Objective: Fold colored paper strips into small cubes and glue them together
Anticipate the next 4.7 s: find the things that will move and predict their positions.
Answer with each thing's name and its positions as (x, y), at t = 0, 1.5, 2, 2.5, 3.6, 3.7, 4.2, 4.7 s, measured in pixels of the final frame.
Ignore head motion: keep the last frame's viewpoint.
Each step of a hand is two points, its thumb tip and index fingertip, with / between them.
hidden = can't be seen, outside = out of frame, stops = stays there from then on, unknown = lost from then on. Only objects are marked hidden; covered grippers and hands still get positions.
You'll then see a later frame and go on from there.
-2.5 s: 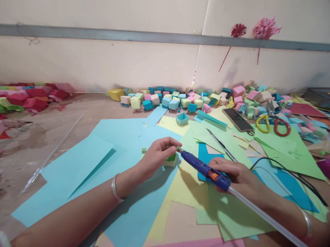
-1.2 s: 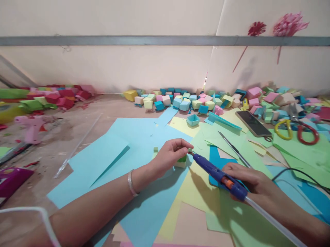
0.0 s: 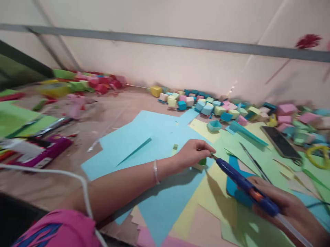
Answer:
blue hot glue gun: hidden (245, 186) (251, 183) (248, 183) (250, 181) (249, 182) (249, 183) (253, 179)
left hand: (213, 154)/(218, 155) (217, 152)/(217, 154) (216, 150)/(217, 150) (220, 154)/(218, 154) (223, 155)/(218, 154) (222, 155)/(218, 153) (220, 153)/(218, 152) (220, 152)/(217, 151)

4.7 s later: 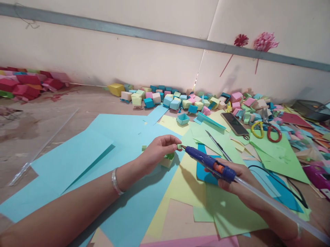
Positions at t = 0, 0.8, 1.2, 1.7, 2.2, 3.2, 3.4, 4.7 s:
blue hot glue gun: (211, 164) (208, 164) (212, 164) (233, 170) (225, 176) (221, 176) (221, 177) (263, 151)
small folded green paper strip: (179, 147) (180, 148) (179, 148) (181, 145) (185, 153) (185, 155) (186, 156) (177, 142)
left hand: (183, 146)/(181, 145) (182, 149)/(181, 148) (182, 147)/(181, 146) (182, 144)/(182, 144) (187, 151)/(188, 153) (188, 154)/(189, 156) (189, 155)/(189, 157) (179, 146)/(177, 142)
right hand: (215, 180)/(208, 180) (213, 181)/(206, 177) (216, 181)/(206, 171) (214, 178)/(223, 179) (216, 174)/(227, 184) (213, 175)/(225, 184) (214, 174)/(225, 184) (280, 162)/(271, 153)

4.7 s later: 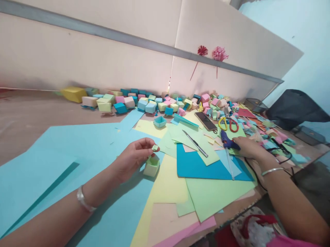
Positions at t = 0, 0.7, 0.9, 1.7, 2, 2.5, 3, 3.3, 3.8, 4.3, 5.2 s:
blue hot glue gun: (228, 142) (202, 137) (194, 145) (189, 154) (188, 156) (198, 153) (239, 139) (243, 146) stops
small folded green paper strip: (155, 148) (155, 147) (157, 148) (157, 149) (157, 149) (158, 149) (158, 145) (157, 145) (154, 147) (153, 147) (168, 156)
light blue paper box: (160, 122) (160, 122) (160, 122) (160, 122) (160, 122) (160, 122) (160, 122) (160, 122) (160, 122) (166, 139) (171, 155)
left hand: (158, 151)/(155, 147) (159, 151)/(157, 147) (159, 151)/(159, 147) (159, 151)/(160, 149) (160, 151)/(160, 149) (160, 149)/(161, 149) (159, 147)/(156, 144) (159, 146)/(156, 143) (157, 148)/(153, 145) (157, 149)/(155, 146) (165, 157)/(168, 154)
right hand: (240, 148)/(234, 142) (200, 147)/(201, 142) (187, 156)/(191, 154) (182, 160)/(194, 162) (181, 162)/(194, 163) (192, 157)/(199, 158) (245, 144)/(244, 135) (257, 154)/(247, 146) (175, 126)/(177, 118) (171, 142)/(166, 134) (172, 162)/(165, 151)

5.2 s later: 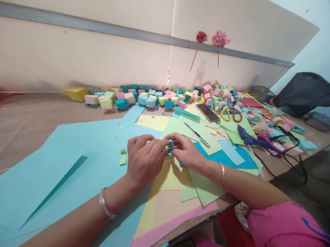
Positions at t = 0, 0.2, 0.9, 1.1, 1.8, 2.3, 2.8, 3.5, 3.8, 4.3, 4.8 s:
light green paper box: (155, 160) (155, 160) (155, 160) (155, 160) (155, 160) (155, 160) (159, 166) (167, 168) (163, 168) (160, 167) (157, 167)
light blue paper box: (171, 146) (171, 148) (165, 145) (166, 145) (173, 144) (170, 149) (172, 146) (171, 149) (168, 153) (168, 154) (165, 158)
left hand: (165, 148)/(167, 145) (164, 148)/(171, 146) (164, 148)/(176, 145) (164, 149)/(181, 147) (175, 161)/(184, 161) (159, 139)/(159, 138) (160, 176)/(154, 162) (171, 180)/(163, 169) (168, 179)/(158, 170) (164, 173)/(154, 169) (160, 170)/(152, 168)
right hand: (173, 153)/(165, 142) (172, 153)/(165, 143) (171, 150)/(163, 143) (170, 150)/(164, 145) (172, 148)/(166, 140) (174, 152)/(166, 144) (177, 149)/(169, 142) (178, 153)/(168, 147) (175, 156)/(164, 149) (170, 161)/(161, 150) (173, 167)/(158, 152)

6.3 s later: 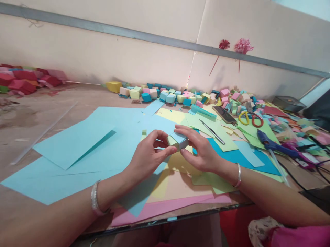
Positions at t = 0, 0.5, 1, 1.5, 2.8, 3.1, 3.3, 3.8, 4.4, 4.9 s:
blue hot glue gun: (267, 141) (267, 141) (267, 141) (267, 141) (267, 141) (269, 140) (268, 144) (270, 100) (202, 123) (193, 138)
small folded green paper strip: (144, 134) (144, 134) (144, 134) (144, 134) (147, 132) (160, 129) (162, 132) (159, 133) stops
light green paper box: (174, 143) (175, 143) (175, 146) (176, 144) (174, 149) stops
light blue paper box: (179, 139) (179, 139) (179, 141) (171, 142) (173, 156) stops
left hand: (177, 146)/(168, 141) (175, 146)/(169, 143) (170, 142)/(169, 149) (174, 151)/(176, 137) (147, 135)/(145, 127) (162, 133)/(158, 127) (163, 134)/(160, 132) (161, 130)/(158, 130) (162, 137)/(161, 127) (160, 136)/(159, 130)
right hand: (183, 151)/(174, 133) (175, 154)/(173, 132) (176, 153)/(170, 138) (179, 145)/(172, 139) (281, 119)/(274, 114) (281, 145)/(278, 143) (269, 146)/(273, 148) (245, 114)/(245, 107) (195, 133)/(193, 132) (190, 144)/(193, 144)

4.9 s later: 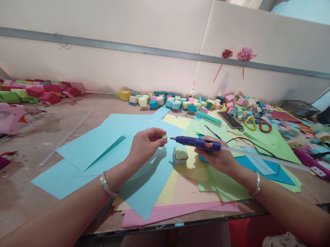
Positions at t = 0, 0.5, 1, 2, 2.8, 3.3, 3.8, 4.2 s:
blue hot glue gun: (199, 143) (200, 147) (200, 149) (199, 152) (201, 150) (199, 153) (212, 135) (207, 124)
small folded green paper strip: (164, 137) (167, 138) (169, 140) (169, 141) (169, 141) (170, 141) (168, 137) (178, 140)
left hand: (168, 140)/(166, 135) (165, 139)/(169, 138) (165, 140)/(170, 139) (166, 142)/(169, 141) (167, 142)/(169, 142) (169, 143)/(170, 141) (166, 143)/(167, 136) (171, 144)/(175, 145)
right hand: (196, 149)/(199, 149) (201, 149)/(202, 151) (202, 149)/(204, 152) (205, 151)/(204, 155) (207, 151)/(205, 154) (206, 151)/(205, 155) (205, 139)/(210, 142) (194, 140)/(196, 135)

